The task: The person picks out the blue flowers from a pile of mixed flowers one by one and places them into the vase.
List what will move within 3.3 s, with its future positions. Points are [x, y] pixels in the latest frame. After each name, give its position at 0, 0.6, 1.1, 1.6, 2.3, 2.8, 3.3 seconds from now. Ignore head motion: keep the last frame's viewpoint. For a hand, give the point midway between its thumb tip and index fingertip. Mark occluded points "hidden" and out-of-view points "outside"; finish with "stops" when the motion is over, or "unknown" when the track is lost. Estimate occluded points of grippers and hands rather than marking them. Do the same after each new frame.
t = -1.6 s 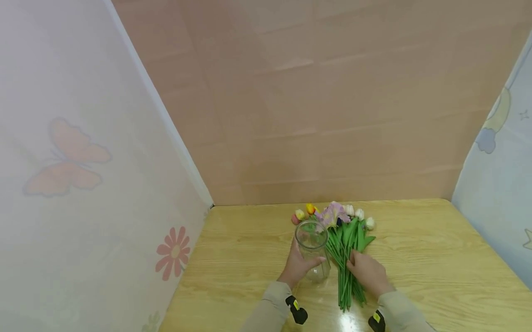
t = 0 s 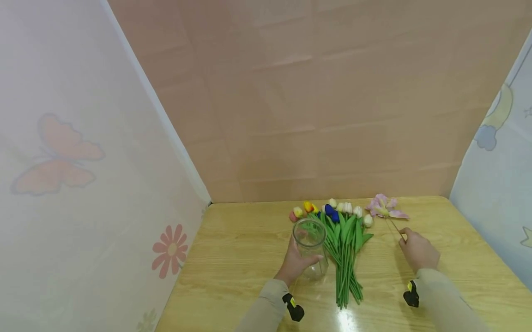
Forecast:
pink tulip: [344, 232] [344, 232] [344, 232] [344, 232] [344, 233] [344, 233] [359, 215]
right hand: [408, 240] [403, 244] [356, 252] [354, 263] [348, 257] [347, 254] [368, 226]

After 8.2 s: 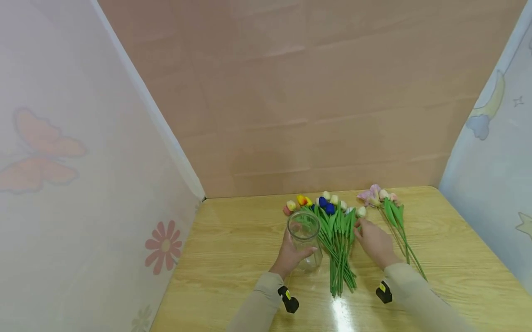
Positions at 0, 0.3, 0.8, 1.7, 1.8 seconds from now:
white tulip: [342, 227] [342, 227] [342, 228] [353, 218] [357, 210]
right hand: [362, 232] [349, 248] [347, 247] [359, 218] [361, 215]

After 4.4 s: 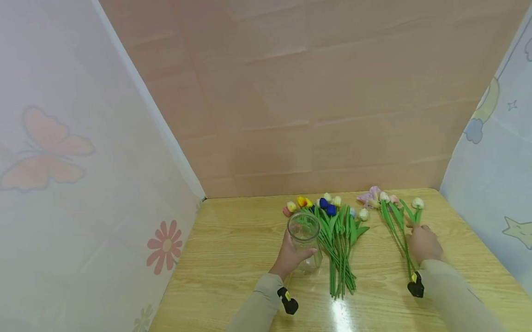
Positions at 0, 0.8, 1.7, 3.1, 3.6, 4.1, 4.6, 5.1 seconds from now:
white tulip: [353, 235] [352, 237] [379, 205] hidden [408, 226] stops
light blue tulip: [347, 234] [347, 234] [347, 234] [347, 234] [347, 234] [348, 237] [355, 225] [379, 212]
right hand: [415, 233] [357, 253] [391, 215] unknown

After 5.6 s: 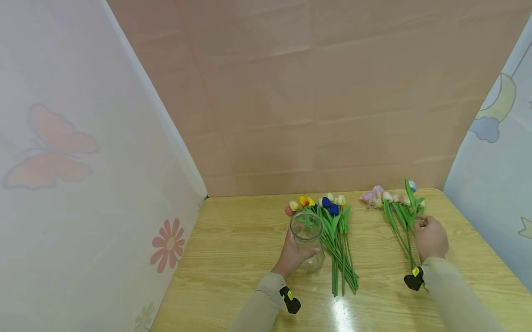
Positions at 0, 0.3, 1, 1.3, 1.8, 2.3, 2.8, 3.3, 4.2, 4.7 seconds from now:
cream white tulip: [346, 226] [346, 226] [346, 226] [346, 226] [347, 227] [350, 228] [358, 225] [370, 215] [406, 219] [407, 222]
right hand: [425, 221] [423, 231] [416, 224] [374, 224] [354, 244] [359, 239] [365, 234] [378, 226] [419, 229] [420, 237]

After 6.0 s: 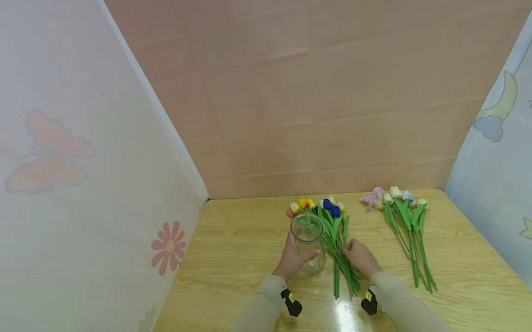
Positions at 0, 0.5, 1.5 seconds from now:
pale yellow tulip: [345, 235] [355, 235] [386, 218]
right hand: [351, 254] [362, 241] [393, 226]

